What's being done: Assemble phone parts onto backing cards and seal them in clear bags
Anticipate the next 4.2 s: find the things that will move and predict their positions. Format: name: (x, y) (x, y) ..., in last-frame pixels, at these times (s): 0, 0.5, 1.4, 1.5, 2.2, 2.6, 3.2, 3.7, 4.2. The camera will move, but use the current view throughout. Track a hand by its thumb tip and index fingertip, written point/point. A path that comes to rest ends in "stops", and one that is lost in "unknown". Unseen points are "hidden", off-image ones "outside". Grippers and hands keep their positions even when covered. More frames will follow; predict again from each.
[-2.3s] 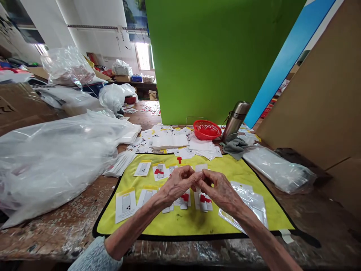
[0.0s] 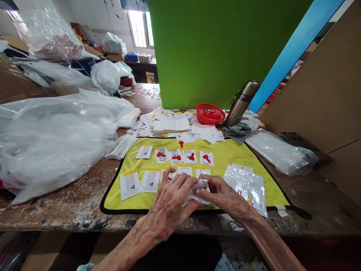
clear bag with white backing: (196, 193) (172, 185) (179, 190) (181, 190) (187, 190) (187, 191) (186, 193) (189, 191) (190, 196)
backing card with red phone part: (203, 174) (203, 180) (205, 194) (205, 196) (191, 190) (186, 191) (184, 193) (185, 191) (186, 197)
left hand: (198, 196)/(198, 183) (179, 189)/(172, 177) (184, 197)/(183, 180) (184, 198)/(185, 179) (191, 201)/(188, 177) (192, 203)/(187, 178) (191, 201)/(191, 177) (192, 201)/(191, 174) (195, 209)/(193, 181)
right hand: (196, 187)/(195, 189) (207, 178)/(210, 181) (205, 191)/(205, 191) (204, 192)/(205, 194) (190, 188)/(200, 188) (190, 189)/(197, 190) (191, 188)/(195, 191) (195, 186)/(198, 186) (183, 194)/(184, 194)

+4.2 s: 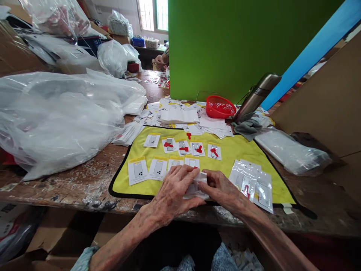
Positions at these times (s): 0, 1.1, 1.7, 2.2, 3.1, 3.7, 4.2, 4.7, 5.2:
clear bag with white backing: (196, 187) (199, 197) (239, 187) (259, 178) (250, 185) stops
backing card with red phone part: (194, 187) (193, 200) (227, 193) (245, 186) (247, 192) stops
clear bag with white backing: hidden hidden hidden hidden (225, 132) (216, 150) (219, 155) (220, 160) (213, 169)
left hand: (202, 200)/(203, 173) (206, 172)/(197, 176) (244, 161)/(227, 166) (238, 143)/(230, 151) (212, 132)/(212, 133) (217, 145)/(214, 155) (213, 158)/(210, 164) (210, 153)/(207, 153) (220, 178)/(207, 150)
right hand: (192, 184)/(191, 184) (204, 176)/(199, 180) (246, 171)/(239, 176) (258, 164)/(247, 168) (233, 134)/(230, 141) (217, 146)/(223, 158) (223, 156)/(221, 158) (230, 164)/(217, 159) (217, 166)/(210, 172)

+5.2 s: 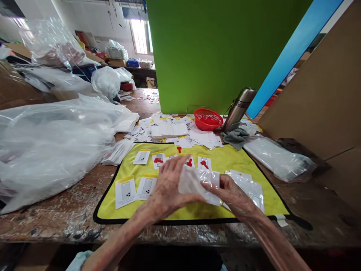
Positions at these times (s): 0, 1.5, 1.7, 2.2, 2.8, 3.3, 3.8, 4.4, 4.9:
clear bag with white backing: (200, 185) (177, 181) (181, 183) (182, 186) (183, 182) (184, 185) (186, 190) (177, 196) (187, 202)
backing card with red phone part: (204, 163) (205, 179) (207, 188) (201, 186) (191, 181) (186, 184) (184, 191) (174, 201) (186, 207)
left hand: (205, 194)/(193, 165) (187, 193)/(180, 173) (189, 196)/(183, 172) (192, 201)/(188, 174) (193, 198)/(189, 172) (194, 200)/(190, 173) (195, 205)/(194, 177) (188, 179)/(178, 184) (194, 173)/(186, 181)
right hand: (201, 182)/(198, 188) (203, 175)/(205, 175) (203, 182)/(206, 186) (200, 182)/(203, 184) (194, 179)/(202, 178) (191, 180)/(199, 187) (186, 186)/(190, 192) (192, 177)/(191, 188) (195, 183)/(196, 189)

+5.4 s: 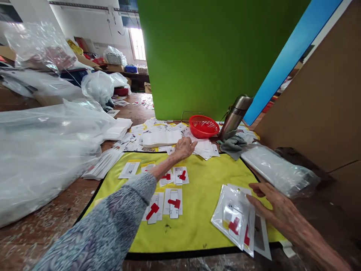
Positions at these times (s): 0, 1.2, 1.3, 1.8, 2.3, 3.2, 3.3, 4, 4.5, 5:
clear bag with white backing: hidden (194, 182) (194, 185) (197, 193) (187, 206) (178, 216) (154, 208) (131, 218) (146, 217) (156, 227)
backing card with red phone part: hidden (170, 208) (170, 208) (170, 208) (170, 208) (170, 208) (170, 208) (172, 202) (176, 211) (177, 232)
left hand: (195, 144)/(192, 146) (199, 173)/(191, 183) (195, 176)/(190, 188) (189, 183)/(184, 185) (183, 194)/(181, 191) (181, 228)/(177, 207) (167, 224)/(161, 203) (135, 235)/(129, 204) (151, 238)/(146, 205) (164, 255)/(163, 206)
right hand: (248, 195)/(247, 191) (187, 182)/(197, 191) (188, 183)/(200, 193) (190, 192)/(193, 199) (194, 210)/(186, 199) (177, 212)/(179, 219) (181, 205)/(183, 213) (173, 202)/(177, 202) (172, 215)/(180, 210) (171, 234)/(178, 228)

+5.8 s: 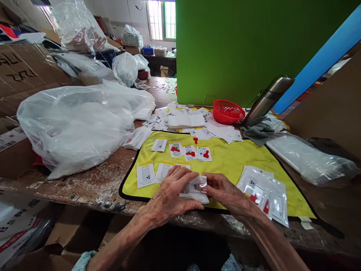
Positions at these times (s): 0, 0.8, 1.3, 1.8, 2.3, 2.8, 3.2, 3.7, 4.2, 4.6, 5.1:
clear bag with white backing: (195, 190) (186, 203) (189, 204) (200, 194) (239, 184) (242, 186) stops
backing card with red phone part: (193, 192) (180, 205) (182, 208) (196, 199) (236, 187) (241, 188) stops
clear bag with white backing: hidden hidden hidden hidden hidden hidden hidden (215, 124) (224, 142) (221, 151) (218, 159)
left hand: (201, 207)/(201, 177) (199, 183)/(191, 187) (201, 184)/(192, 188) (209, 174)/(198, 177) (218, 140)/(216, 144) (212, 130)/(210, 128) (210, 129)/(209, 127) (211, 126)/(212, 126) (225, 138)/(218, 141) (221, 149)/(218, 162) (216, 165)/(215, 170)
right hand: (193, 184)/(195, 186) (192, 193)/(191, 195) (191, 192)/(189, 198) (204, 178)/(201, 181) (246, 171)/(250, 180) (256, 176)/(253, 174) (260, 175)/(256, 172) (251, 152)/(248, 155) (224, 139)/(226, 150) (219, 150)/(225, 161) (219, 163)/(225, 168)

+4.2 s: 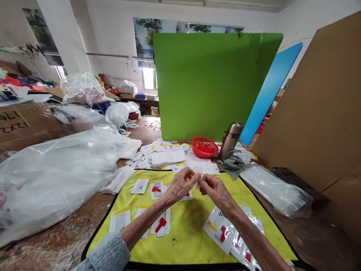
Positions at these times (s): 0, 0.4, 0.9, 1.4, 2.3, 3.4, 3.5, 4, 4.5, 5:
clear bag with white backing: (198, 181) (196, 190) (197, 198) (190, 211) (179, 217) (159, 244) (160, 256) outside outside outside
left hand: (199, 176)/(194, 179) (196, 188)/(195, 201) (195, 205)/(195, 211) (187, 202)/(186, 204) (184, 236)/(179, 209) (157, 227)/(157, 217) (157, 238)/(154, 221) outside outside outside
right hand: (197, 178)/(201, 188) (194, 189)/(201, 201) (198, 202)/(203, 208) (195, 214)/(192, 216) (181, 210)/(183, 218) (172, 248)/(176, 257) (172, 262)/outside outside outside outside

